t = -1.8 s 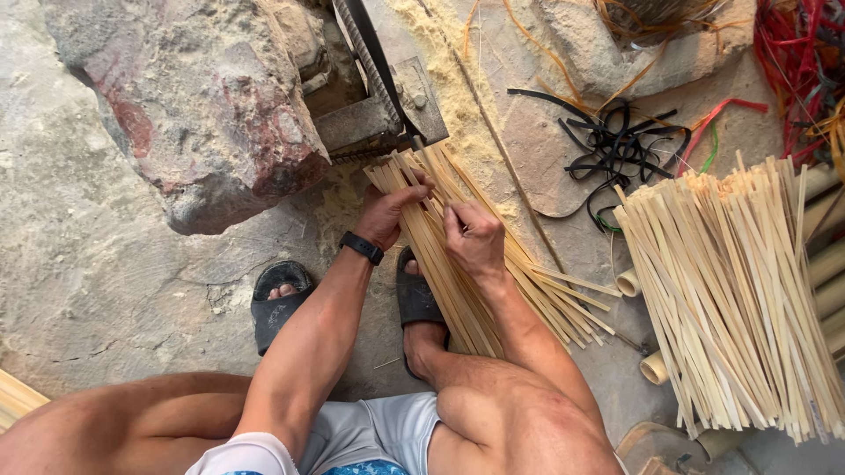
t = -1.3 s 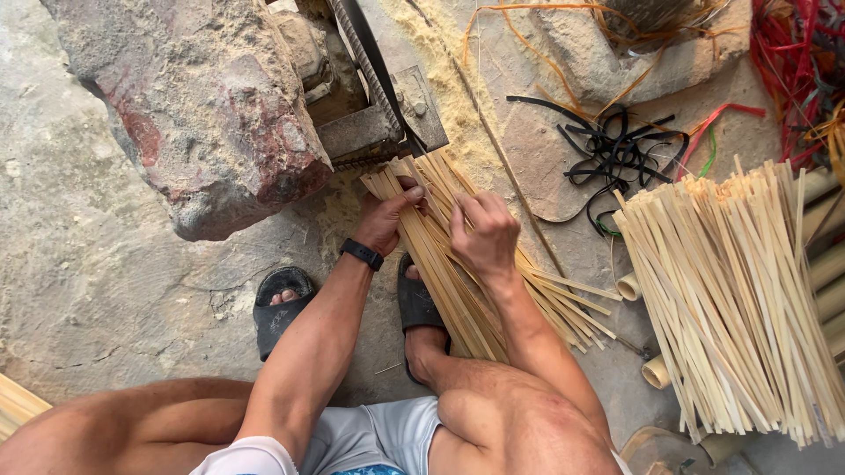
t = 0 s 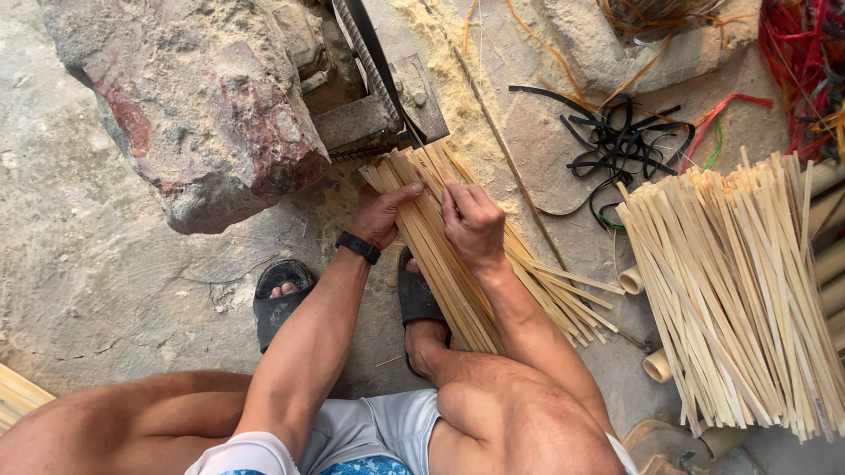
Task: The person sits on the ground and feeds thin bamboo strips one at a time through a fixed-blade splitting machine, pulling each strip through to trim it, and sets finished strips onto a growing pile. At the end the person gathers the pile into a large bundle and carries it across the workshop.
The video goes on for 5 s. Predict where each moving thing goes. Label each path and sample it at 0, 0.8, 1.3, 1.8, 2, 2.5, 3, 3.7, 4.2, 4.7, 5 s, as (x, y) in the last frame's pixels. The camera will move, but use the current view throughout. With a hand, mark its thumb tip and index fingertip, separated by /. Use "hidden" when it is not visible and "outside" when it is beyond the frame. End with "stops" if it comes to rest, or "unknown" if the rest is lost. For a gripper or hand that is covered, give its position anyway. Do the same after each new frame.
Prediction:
right hand: (446, 192)/(446, 185) (436, 181)/(437, 175) (452, 219)/(453, 207) (430, 174)/(430, 172) (455, 216)/(460, 202) (434, 177)/(433, 176) (448, 214)/(447, 209) (442, 184)/(445, 181) (436, 177)/(436, 172) (468, 222)/(464, 222) (455, 217)/(456, 207)

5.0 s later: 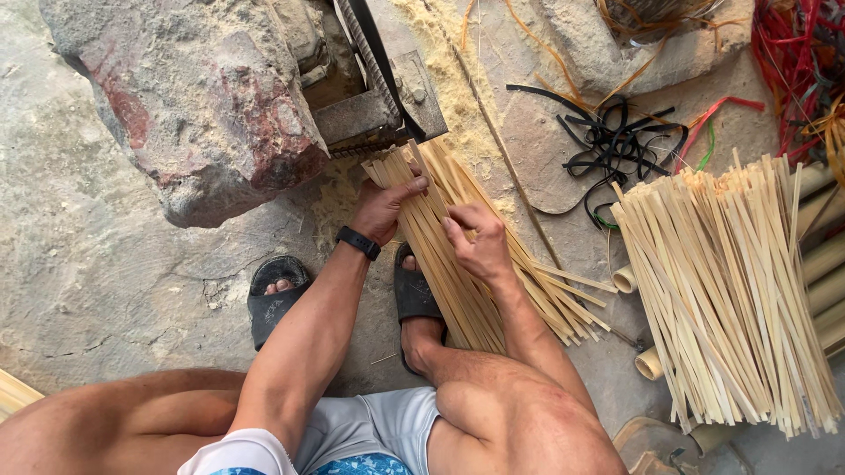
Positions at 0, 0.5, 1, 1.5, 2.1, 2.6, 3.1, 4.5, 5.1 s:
right hand: (452, 215)/(453, 205) (440, 180)/(438, 177) (448, 211)/(449, 200) (422, 158)/(422, 153) (433, 174)/(433, 177) (446, 210)/(445, 208) (443, 187)/(443, 181) (440, 221)/(439, 215) (426, 161)/(427, 164)

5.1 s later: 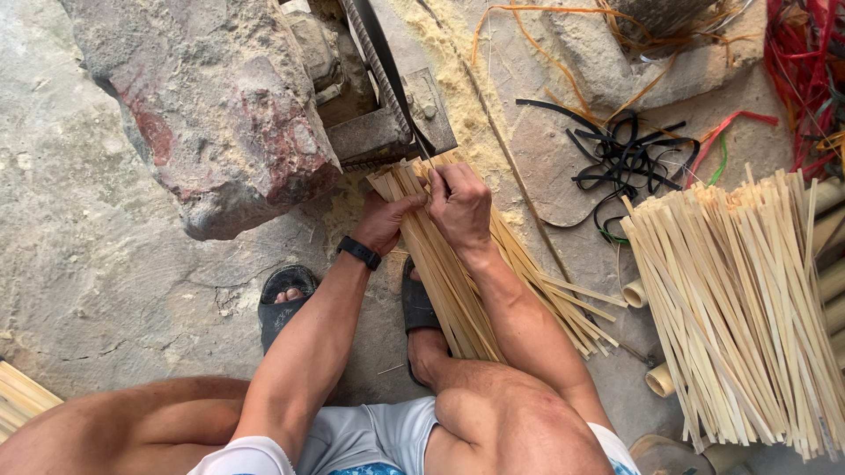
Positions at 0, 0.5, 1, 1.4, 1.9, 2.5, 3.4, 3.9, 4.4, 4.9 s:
right hand: (435, 173)/(436, 176) (458, 215)/(456, 209) (457, 198)/(459, 195) (445, 186)/(444, 188) (455, 225)/(456, 214) (442, 187)/(441, 186) (441, 186)/(442, 184) (467, 225)/(466, 218) (435, 178)/(434, 178) (450, 226)/(448, 219)

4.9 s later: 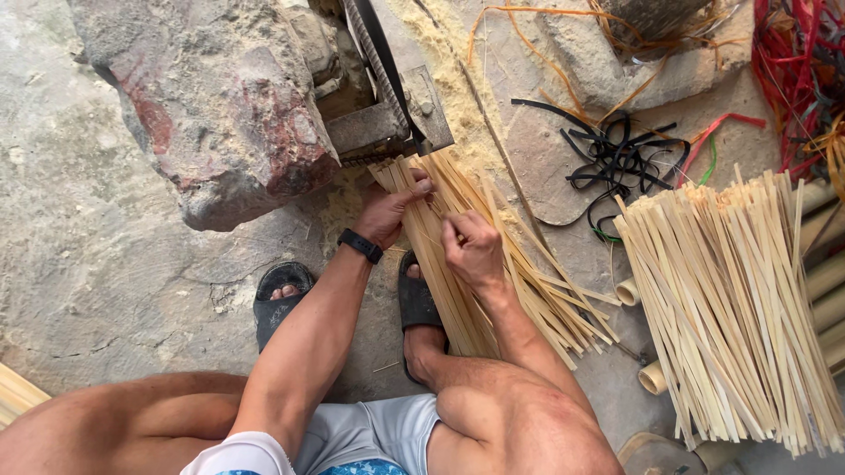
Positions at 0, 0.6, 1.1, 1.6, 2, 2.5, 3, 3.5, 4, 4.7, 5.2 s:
right hand: (446, 224)/(443, 217) (455, 218)/(460, 208) (431, 176)/(432, 176) (440, 189)/(439, 187) (452, 222)/(462, 210) (435, 181)/(435, 181) (443, 185)/(442, 187) (469, 214)/(470, 207) (439, 182)/(439, 181) (437, 184)/(438, 182) (453, 219)/(452, 211)

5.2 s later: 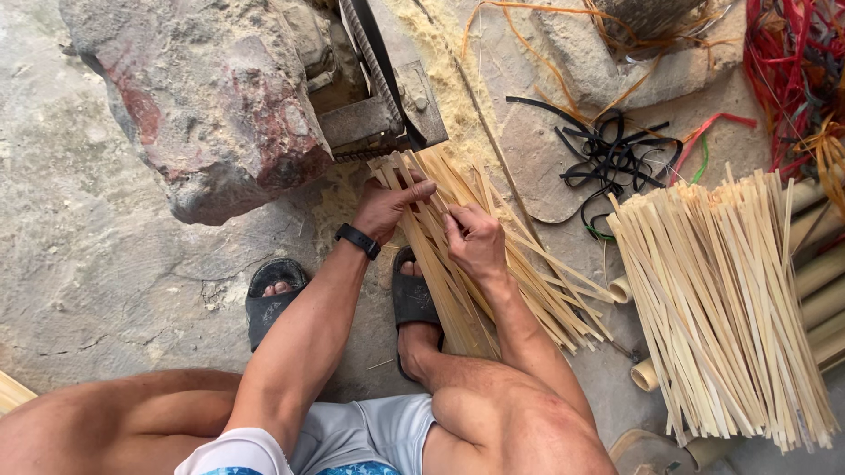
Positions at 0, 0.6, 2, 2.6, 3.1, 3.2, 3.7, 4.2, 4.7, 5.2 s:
right hand: (447, 216)/(447, 208) (446, 205)/(450, 194) (434, 181)/(433, 177) (438, 179)/(437, 180) (449, 215)/(452, 206) (448, 207)/(447, 197) (449, 208)/(453, 197) (450, 210)/(449, 206) (425, 161)/(426, 168) (441, 189)/(440, 187)

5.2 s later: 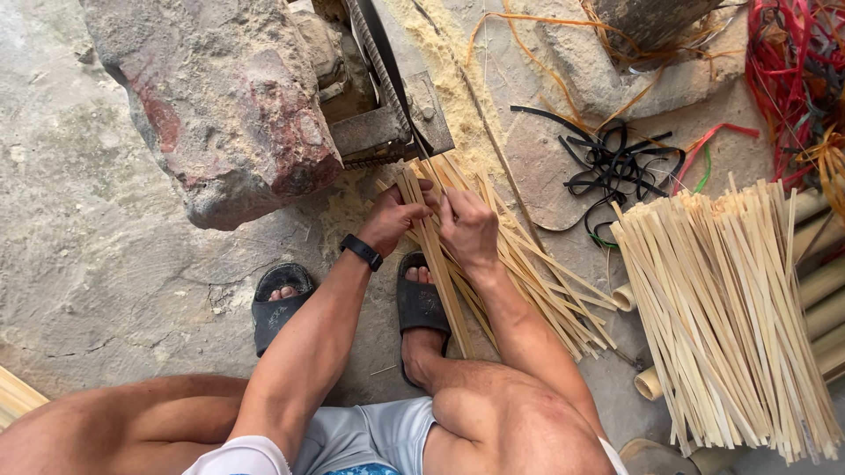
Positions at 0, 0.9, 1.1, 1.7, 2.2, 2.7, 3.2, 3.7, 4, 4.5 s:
left hand: (429, 206)/(430, 188) (428, 197)/(428, 186) (420, 190)/(426, 185) (433, 192)/(435, 182) (425, 201)/(424, 195) (424, 206)/(426, 190) (418, 201)/(416, 195) (430, 194)/(431, 188) (428, 202)/(428, 187) (425, 195)/(426, 193)
right hand: (445, 196)/(445, 194) (449, 229)/(449, 223) (445, 197)/(446, 193) (452, 221)/(453, 216) (440, 190)/(442, 191) (451, 194)/(451, 188) (441, 194)/(441, 190) (455, 232)/(459, 222) (452, 196)/(451, 190) (438, 185)/(437, 181)

